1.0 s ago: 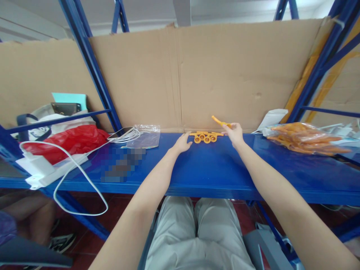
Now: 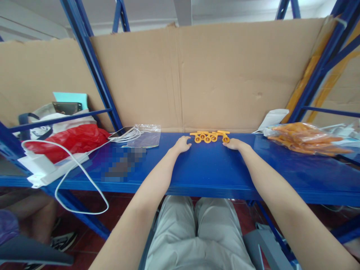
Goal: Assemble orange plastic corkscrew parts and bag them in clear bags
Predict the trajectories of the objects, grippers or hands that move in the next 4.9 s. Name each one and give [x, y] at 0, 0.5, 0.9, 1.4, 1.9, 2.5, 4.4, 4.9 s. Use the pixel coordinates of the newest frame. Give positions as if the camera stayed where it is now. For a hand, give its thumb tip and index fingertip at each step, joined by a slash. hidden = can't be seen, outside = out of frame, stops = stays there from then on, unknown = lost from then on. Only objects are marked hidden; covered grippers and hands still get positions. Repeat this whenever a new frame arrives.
clear plastic bag: [145, 137] [145, 136] [160, 134] [174, 133] [175, 135] [182, 136] hidden [185, 142]
orange plastic corkscrew: [197, 137] [197, 137] [197, 137] [197, 137] [197, 137] [200, 138] [205, 128] [210, 139]
left hand: [190, 144]/[190, 138] [168, 138]/[159, 132] [175, 140]/[173, 141] [188, 145]/[190, 143] [197, 144]/[197, 137] [197, 146]/[201, 143] unknown
right hand: [222, 143]/[224, 143] [222, 143]/[224, 143] [226, 139]/[230, 134] [201, 144]/[196, 138] [203, 143]/[199, 135] [204, 142]/[205, 137] [213, 131]/[211, 126] [218, 138]/[215, 134]

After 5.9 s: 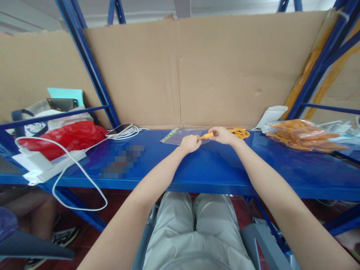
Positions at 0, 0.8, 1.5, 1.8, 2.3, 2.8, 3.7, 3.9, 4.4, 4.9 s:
clear plastic bag: [183, 137] [192, 136] [198, 138] [198, 137] [198, 140] [197, 141] [197, 142] [193, 141] [185, 139] [186, 139]
orange plastic corkscrew: [206, 136] [195, 139] [191, 141] [192, 138] [188, 141] [191, 144] [190, 146] [187, 145] [181, 144] [182, 145]
orange plastic corkscrew: hidden [221, 132] [221, 132] [221, 132] [221, 132] [221, 132] [221, 132] [221, 132] [222, 125] [210, 133]
right hand: [209, 138]/[207, 134] [201, 143]/[200, 136] [198, 144]/[200, 139] [200, 141]/[202, 137] [198, 145]/[197, 142] [195, 145]/[194, 143] [225, 135]/[225, 132] [224, 136]/[226, 134] [225, 123]/[226, 120] [215, 126]/[215, 124]

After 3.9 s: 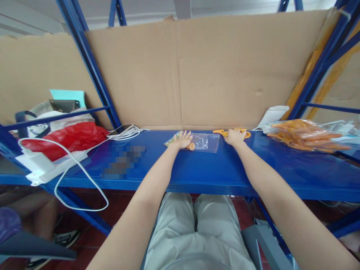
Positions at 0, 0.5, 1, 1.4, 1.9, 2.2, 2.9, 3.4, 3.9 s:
clear plastic bag: [194, 142] [186, 139] [187, 140] [188, 140] [193, 143] [193, 142] [196, 142] stops
orange plastic corkscrew: [222, 132] [223, 125] [211, 133] [199, 138] [200, 137] [197, 140] [195, 139] stops
right hand: [225, 136]/[227, 134] [226, 123]/[226, 120] [216, 126]/[216, 124] [206, 137]/[208, 133] [201, 141]/[202, 138] [201, 145]/[198, 140] [201, 142]/[198, 140] [202, 141]/[199, 137] [203, 140]/[205, 138]

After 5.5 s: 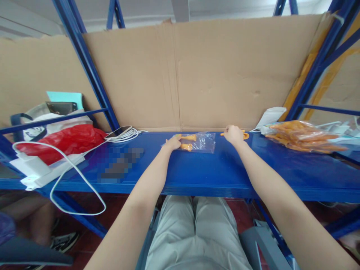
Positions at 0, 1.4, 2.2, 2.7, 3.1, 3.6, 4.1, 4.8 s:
clear plastic bag: hidden [189, 141] [188, 141] [190, 143] [191, 144] [196, 144] [197, 144] [195, 146]
orange plastic corkscrew: hidden [181, 146] [181, 146] [184, 148] [185, 149] [188, 150] [190, 149] [186, 151]
orange plastic corkscrew: hidden [184, 138] [183, 138] [185, 138] [186, 139] [190, 140] [192, 140] [189, 142]
orange plastic corkscrew: [227, 134] [220, 142] [214, 134] [202, 139] [200, 140] [201, 136] [201, 135] [202, 138]
right hand: [226, 132]/[224, 133] [217, 144]/[219, 142] [223, 138]/[220, 137] [212, 141]/[210, 144] [209, 142]/[206, 143] [209, 138]/[209, 138] [209, 137]/[208, 138] [208, 142]/[207, 142]

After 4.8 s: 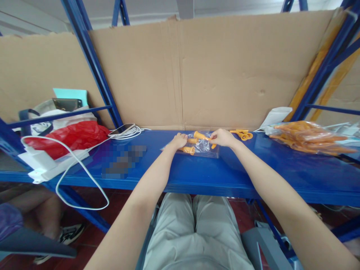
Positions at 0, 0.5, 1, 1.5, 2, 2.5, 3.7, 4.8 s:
orange plastic corkscrew: [204, 137] [203, 139] [201, 139] [199, 139] [198, 138] [200, 137] [198, 138] [195, 139]
right hand: [211, 141]/[209, 141] [211, 141]/[210, 141] [208, 141]/[205, 139] [204, 140]/[207, 134] [206, 136]/[207, 137] [208, 135]/[208, 139] [205, 137]/[202, 142] [199, 144]/[199, 146]

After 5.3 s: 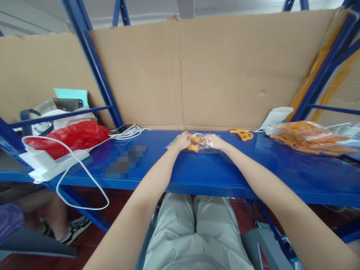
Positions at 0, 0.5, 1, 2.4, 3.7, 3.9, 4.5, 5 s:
orange plastic corkscrew: [240, 133] [237, 132] [224, 139] [207, 139] [203, 139] stops
right hand: [203, 143]/[203, 145] [238, 136]/[237, 134] [228, 137]/[221, 133] [208, 142]/[206, 141] [210, 140]/[210, 134] [209, 140]/[211, 135] [203, 139]/[206, 137] [211, 137]/[212, 134]

